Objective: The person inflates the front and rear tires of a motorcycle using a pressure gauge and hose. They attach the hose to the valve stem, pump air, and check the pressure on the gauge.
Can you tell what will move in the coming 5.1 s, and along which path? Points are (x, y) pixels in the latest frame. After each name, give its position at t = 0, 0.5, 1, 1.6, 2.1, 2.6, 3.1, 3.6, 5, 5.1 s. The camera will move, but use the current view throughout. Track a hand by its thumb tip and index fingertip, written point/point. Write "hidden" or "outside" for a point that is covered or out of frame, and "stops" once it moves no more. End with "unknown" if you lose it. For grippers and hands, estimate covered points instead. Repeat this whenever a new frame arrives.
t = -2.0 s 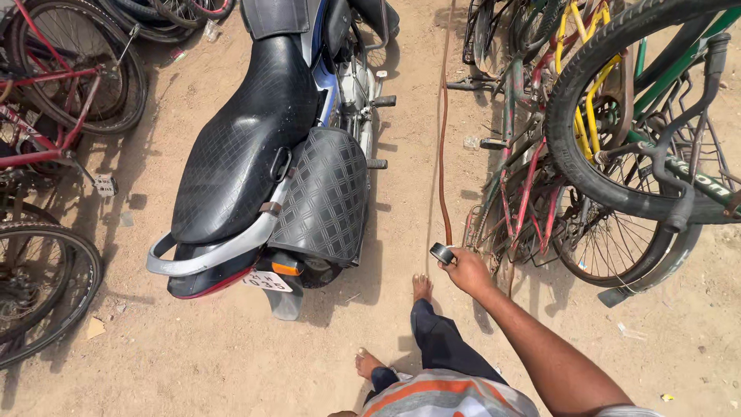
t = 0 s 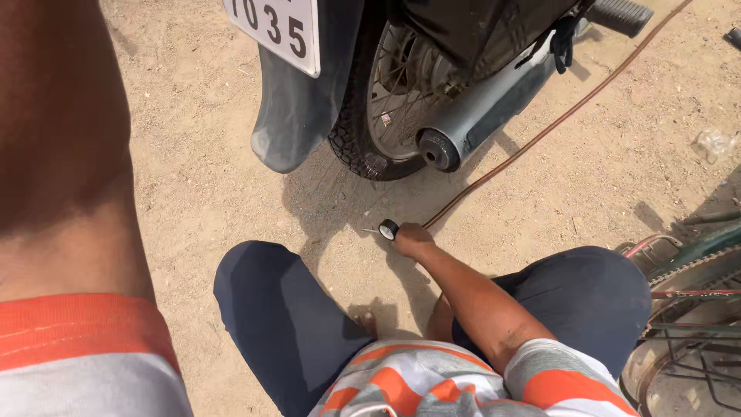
pressure gauge with short orange tube: (389, 229) (403, 273) (368, 219) (355, 247) (356, 245) (355, 243) (357, 244) (355, 235) (376, 229) (370, 226)
right hand: (399, 241)/(405, 243) (419, 286)/(421, 282) (394, 226)/(378, 216) (381, 103)/(382, 101) (372, 88)/(365, 87) (374, 88)/(367, 89) (373, 89)/(365, 89) (390, 144)/(383, 145) (365, 156)/(368, 165) (359, 159)/(366, 157)

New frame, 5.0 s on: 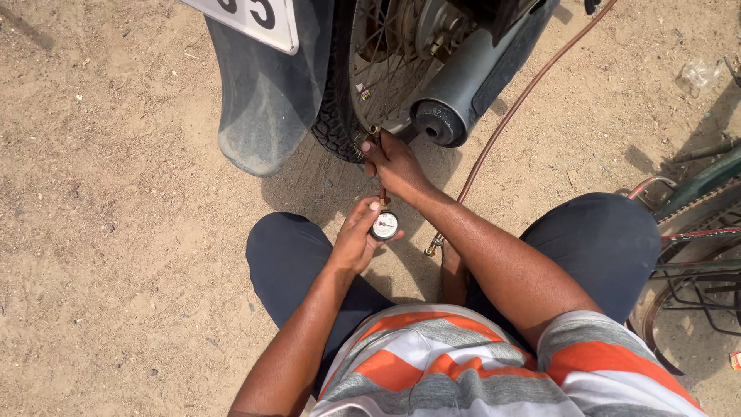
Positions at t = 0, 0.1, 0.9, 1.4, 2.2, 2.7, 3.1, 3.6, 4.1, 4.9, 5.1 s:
pressure gauge with short orange tube: (384, 224) (378, 222) (400, 155) (407, 145) (409, 161) (400, 231) (365, 210) (326, 186) (330, 175) (358, 175) (363, 175)
long reddish-brown air hose with brass chuck: (506, 118) (506, 118) (506, 118) (506, 118) (506, 118) (446, 167) (467, 160) (472, 132) (479, 120) (432, 140) (430, 141)
left hand: (376, 203)/(385, 194) (373, 201)/(384, 194) (387, 131)/(401, 126) (393, 120)/(407, 114) (408, 137)/(413, 133) (400, 206)/(406, 201) (349, 187)/(356, 178) (331, 174)/(333, 172) (338, 168)/(339, 163) (372, 186)/(364, 172) (374, 185)/(364, 187)
right hand: (362, 144)/(366, 153) (356, 150)/(363, 146) (372, 79)/(367, 63) (371, 72)/(366, 65) (391, 51)/(388, 48) (401, 210)/(394, 199) (439, 230)/(429, 219) (434, 234)/(435, 222) (440, 222)/(439, 210) (379, 178)/(379, 161) (374, 179)/(369, 157)

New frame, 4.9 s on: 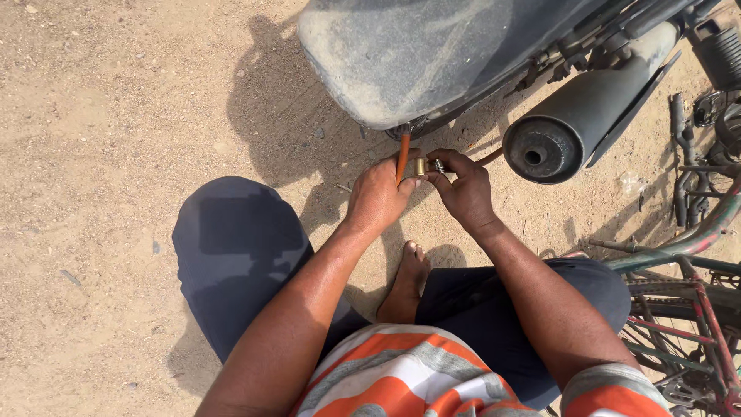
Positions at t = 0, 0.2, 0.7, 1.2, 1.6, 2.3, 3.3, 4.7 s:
pressure gauge with short orange tube: (403, 160) (405, 161) (406, 156) (407, 94) (393, 84) (401, 82) (405, 75) (396, 76)
long reddish-brown air hose with brass chuck: (489, 158) (493, 160) (497, 166) (496, 29) (657, 128) (666, 126) (717, 113) (694, 128)
left hand: (416, 181)/(409, 159) (415, 179)/(397, 175) (421, 166)/(399, 166) (443, 103)/(407, 75) (434, 95)/(389, 59) (441, 98)/(405, 37) (441, 101)/(407, 35) (431, 102)/(400, 39)
right hand: (423, 173)/(431, 154) (424, 175)/(429, 147) (444, 148)/(450, 133) (489, 53)/(495, 42) (494, 54)/(499, 44) (471, 79)/(497, 52) (475, 78)/(491, 60) (478, 75)/(496, 58)

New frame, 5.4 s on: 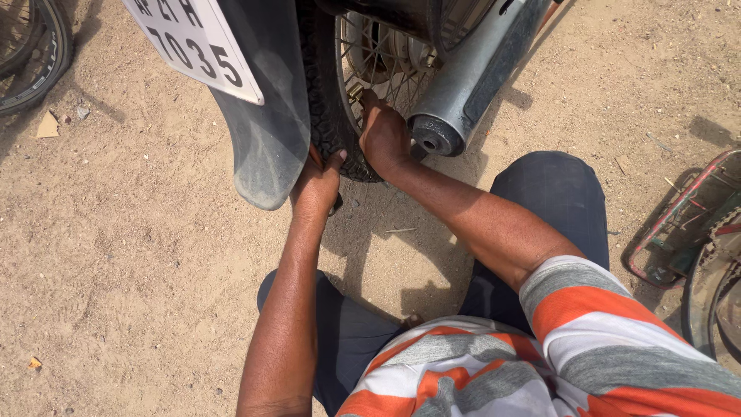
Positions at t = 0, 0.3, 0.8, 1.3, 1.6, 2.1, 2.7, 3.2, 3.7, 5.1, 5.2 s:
pressure gauge with short orange tube: (316, 158) (316, 159) (315, 157) (315, 156) (316, 156) (317, 157) (330, 210) (404, 237) (356, 233) (355, 245) (354, 245)
long reddish-brown air hose with brass chuck: (549, 16) (550, 13) (549, 24) (546, 22) (545, 21) (544, 21) (536, 49) (527, 123) stops
left hand: (346, 157)/(305, 137) (348, 155)/(302, 134) (343, 157)/(301, 147) (346, 156)/(300, 139) (347, 156)/(303, 137) (346, 156)/(304, 138) (333, 163)/(316, 162) (414, 227)/(407, 209) (369, 221)/(371, 218) (369, 243)/(372, 240) (371, 242)/(373, 240)
right hand: (368, 118)/(368, 98) (369, 120)/(369, 104) (368, 120)/(367, 100) (370, 118)/(369, 100) (370, 117)/(369, 100) (369, 118)/(369, 107) (402, 123)/(399, 108) (401, 196)/(395, 213) (387, 134)/(384, 135) (353, 83)/(343, 87) (357, 85)/(349, 85)

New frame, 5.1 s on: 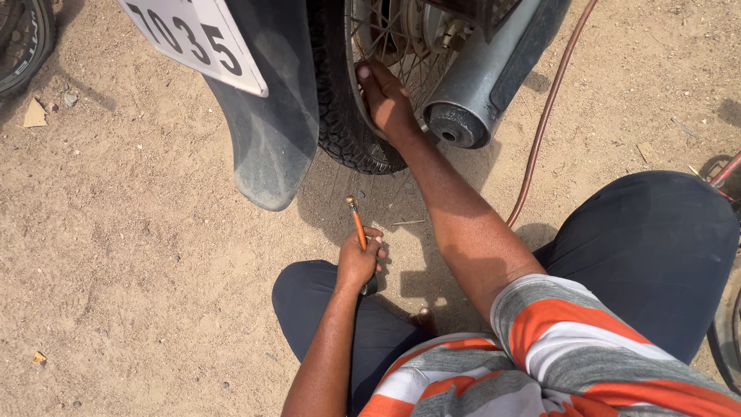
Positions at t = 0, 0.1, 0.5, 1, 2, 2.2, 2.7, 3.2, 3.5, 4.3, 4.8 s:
pressure gauge with short orange tube: (362, 241) (362, 242) (364, 244) (372, 237) (439, 220) (449, 210) (516, 206) stops
left hand: (378, 240)/(381, 237) (380, 238)/(382, 236) (381, 241)/(382, 239) (390, 235)/(387, 230) (449, 204)/(450, 192) (481, 186)/(475, 174) (453, 73)/(433, 66) (452, 67)/(428, 70) (452, 65)/(427, 68) outside outside
right hand: (362, 67)/(351, 73) (367, 70)/(357, 70) (354, 74)/(350, 86) (358, 74)/(351, 86) (462, 164)/(475, 175) (473, 165)/(467, 170) (467, 56)/(454, 57) (464, 59)/(452, 66) (467, 58)/(452, 68) (468, 58)/(449, 60) (473, 56)/(453, 56)

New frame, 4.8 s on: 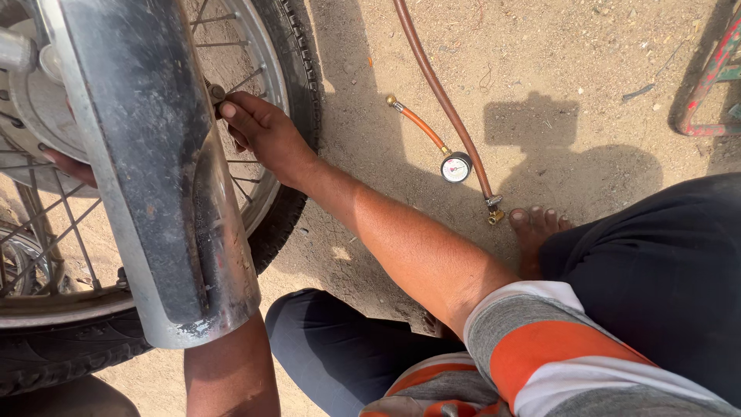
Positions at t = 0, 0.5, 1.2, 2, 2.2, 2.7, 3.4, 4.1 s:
pressure gauge with short orange tube: (455, 168) (455, 168) (455, 168) (411, 119) (419, 126) (501, 139) hidden hidden
long reddish-brown air hose with brass chuck: (445, 102) (445, 102) (445, 102) (421, 58) (422, 60) (406, 26) outside hidden
left hand: (99, 94)/(83, 107) (99, 87)/(78, 103) (87, 88)/(58, 104) (95, 84)/(49, 100) (96, 92)/(46, 109) (247, 173)/(167, 158) outside unknown
right hand: (223, 107)/(211, 115) (226, 111)/(212, 122) (235, 100)/(216, 117) (416, 131)/(437, 117) (436, 143)/(446, 135) (443, 119)/(454, 108) unknown

